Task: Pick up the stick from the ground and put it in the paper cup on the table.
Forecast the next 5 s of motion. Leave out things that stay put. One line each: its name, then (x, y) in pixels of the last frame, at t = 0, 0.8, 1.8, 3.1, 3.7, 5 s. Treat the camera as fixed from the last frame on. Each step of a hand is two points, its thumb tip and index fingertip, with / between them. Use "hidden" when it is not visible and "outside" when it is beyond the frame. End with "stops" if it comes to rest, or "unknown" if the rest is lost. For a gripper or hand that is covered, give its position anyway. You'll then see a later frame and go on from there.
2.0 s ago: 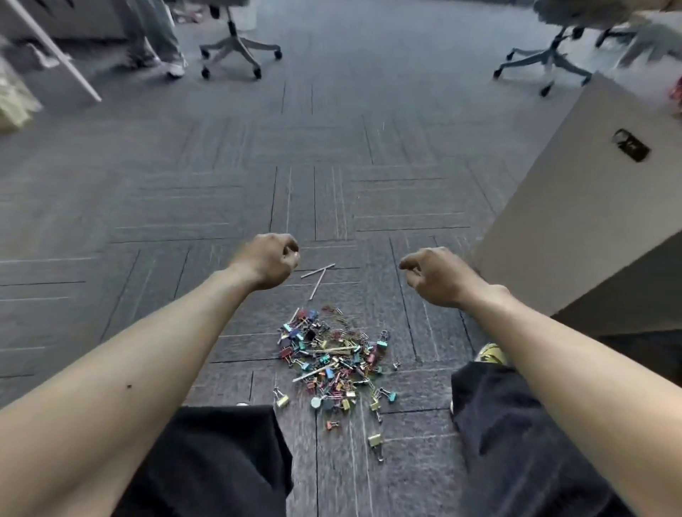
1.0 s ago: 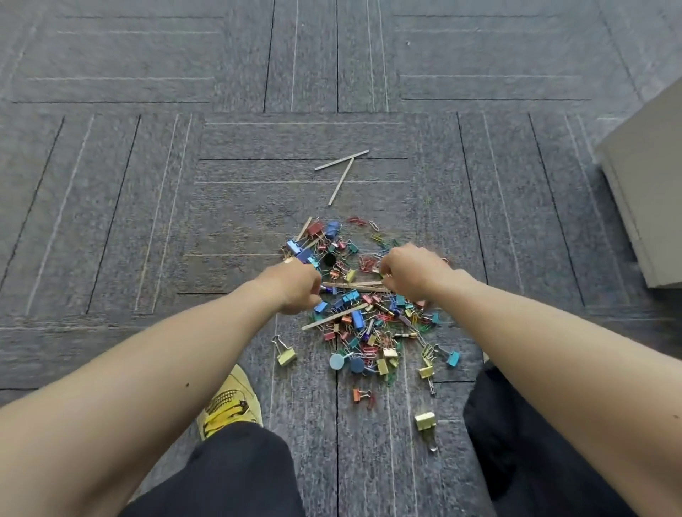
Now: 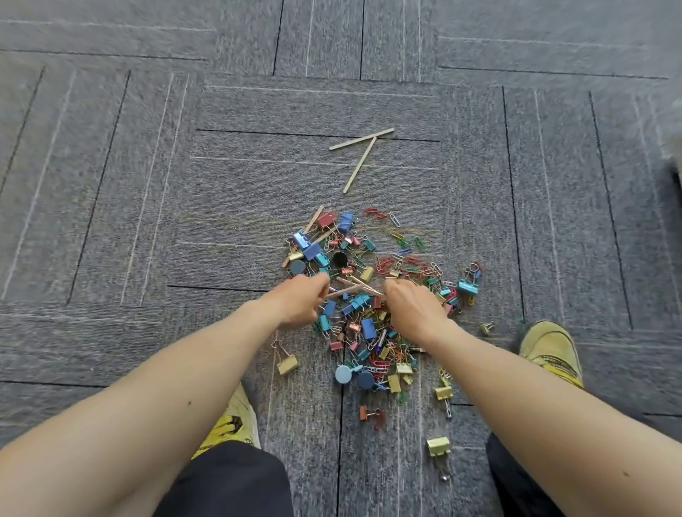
bunch of wooden sticks: (337, 293) (297, 209) (302, 209) (302, 213) (324, 164) (371, 127)
single wooden stick: (371, 289) (362, 211) (367, 199) (377, 195) (383, 181) (422, 158)
left hand: (311, 302)/(320, 302) (301, 227)/(293, 233) (303, 233)/(302, 227) (298, 234)/(297, 237) (322, 184)/(325, 191) (364, 145)/(355, 143)
right hand: (406, 299)/(392, 299) (378, 233)/(379, 245) (373, 213)/(371, 228) (386, 215)/(376, 228) (395, 205)/(381, 213) (422, 177)/(409, 189)

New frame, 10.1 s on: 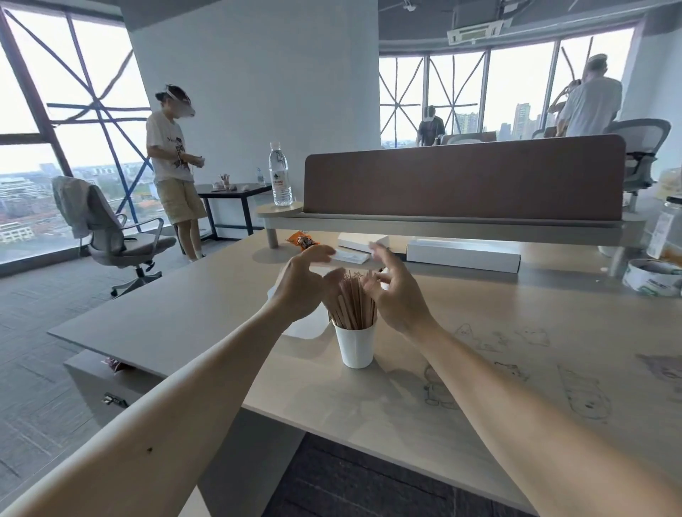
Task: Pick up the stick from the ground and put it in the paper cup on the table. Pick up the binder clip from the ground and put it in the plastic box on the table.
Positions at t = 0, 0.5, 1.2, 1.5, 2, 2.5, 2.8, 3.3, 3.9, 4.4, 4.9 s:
left hand: (343, 268)/(336, 253) (341, 281)/(345, 291) (250, 321)/(252, 304) (20, 445)/(37, 419) outside unknown
right hand: (365, 274)/(367, 243) (367, 287)/(363, 271) (310, 307)/(303, 295) (106, 421)/(105, 399) outside outside outside outside outside outside outside

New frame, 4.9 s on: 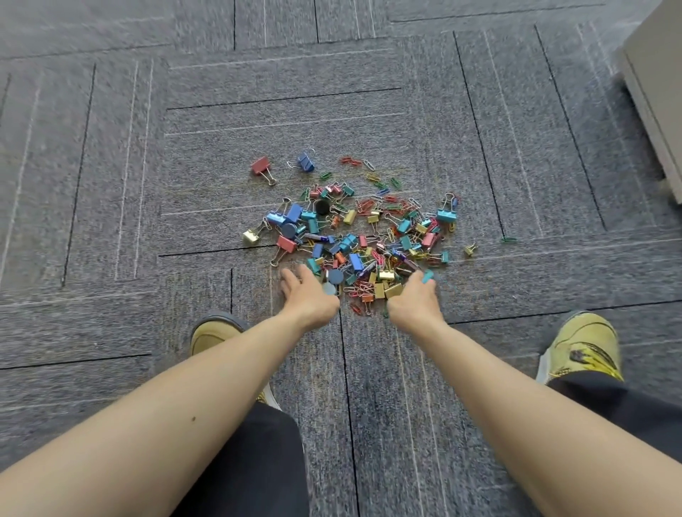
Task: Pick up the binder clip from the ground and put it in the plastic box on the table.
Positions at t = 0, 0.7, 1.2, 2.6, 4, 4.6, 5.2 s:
pile of colorful binder clips: (360, 243) (352, 243) (349, 232) (346, 249) (353, 249) (357, 249) (359, 248)
left hand: (324, 310)/(298, 263) (277, 224)/(241, 190) (290, 186)/(252, 153) (282, 234)/(257, 207) (342, 290)/(342, 225) (338, 270)/(337, 230) (341, 259)/(336, 228)
right hand: (401, 307)/(421, 274) (422, 236)/(438, 200) (381, 207)/(384, 175) (374, 230)/(387, 202) (345, 301)/(352, 220) (345, 276)/(348, 237) (351, 253)/(360, 244)

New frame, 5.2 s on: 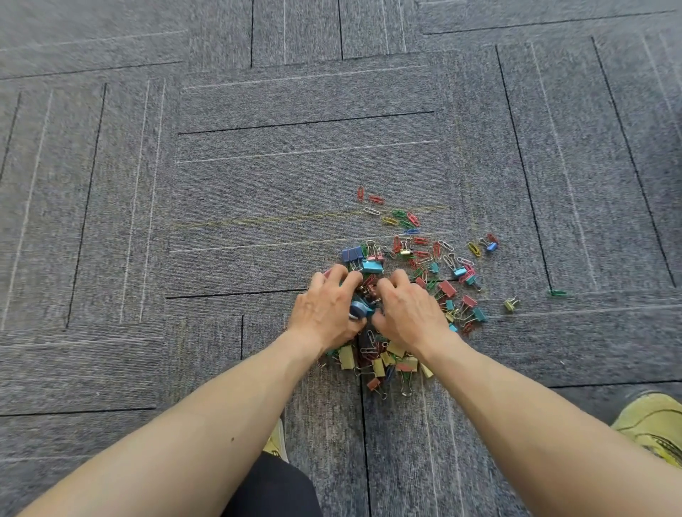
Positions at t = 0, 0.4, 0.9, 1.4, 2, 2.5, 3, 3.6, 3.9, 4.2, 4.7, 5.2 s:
pile of colorful binder clips: (386, 311) (388, 314) (412, 348) stops
handful of binder clips with round blue clip: (346, 302) (355, 304) (355, 262) (374, 208) hidden hidden hidden hidden hidden hidden hidden hidden
handful of binder clips with black clip: (386, 301) (393, 304) (403, 269) (456, 223) hidden hidden hidden hidden hidden hidden hidden hidden
left hand: (363, 312)/(358, 276) (373, 309)/(368, 281) (370, 268)/(367, 267) (404, 221)/(400, 227) unknown
right hand: (375, 305)/(384, 294) (386, 314)/(393, 299) (400, 280)/(405, 288) (447, 240)/(461, 251) unknown

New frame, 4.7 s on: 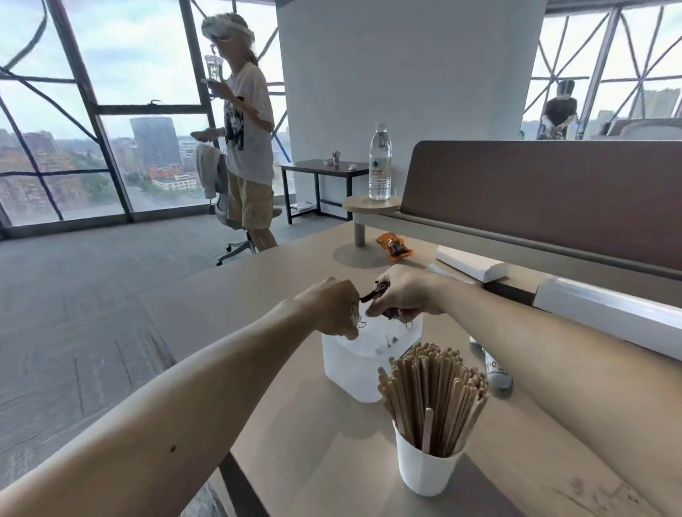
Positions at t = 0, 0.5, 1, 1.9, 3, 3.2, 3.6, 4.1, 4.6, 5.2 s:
handful of binder clips with round blue clip: (355, 317) (346, 330) (343, 338) hidden hidden hidden hidden hidden hidden hidden
handful of binder clips with black clip: (383, 300) (383, 327) (388, 334) hidden hidden hidden hidden hidden hidden hidden
left hand: (355, 332)/(353, 317) (351, 336)/(349, 314) (358, 318)/(359, 311) outside unknown
right hand: (372, 315)/(377, 307) (383, 311)/(372, 298) (388, 303)/(378, 301) (62, 356)/(86, 351) outside outside outside outside outside outside

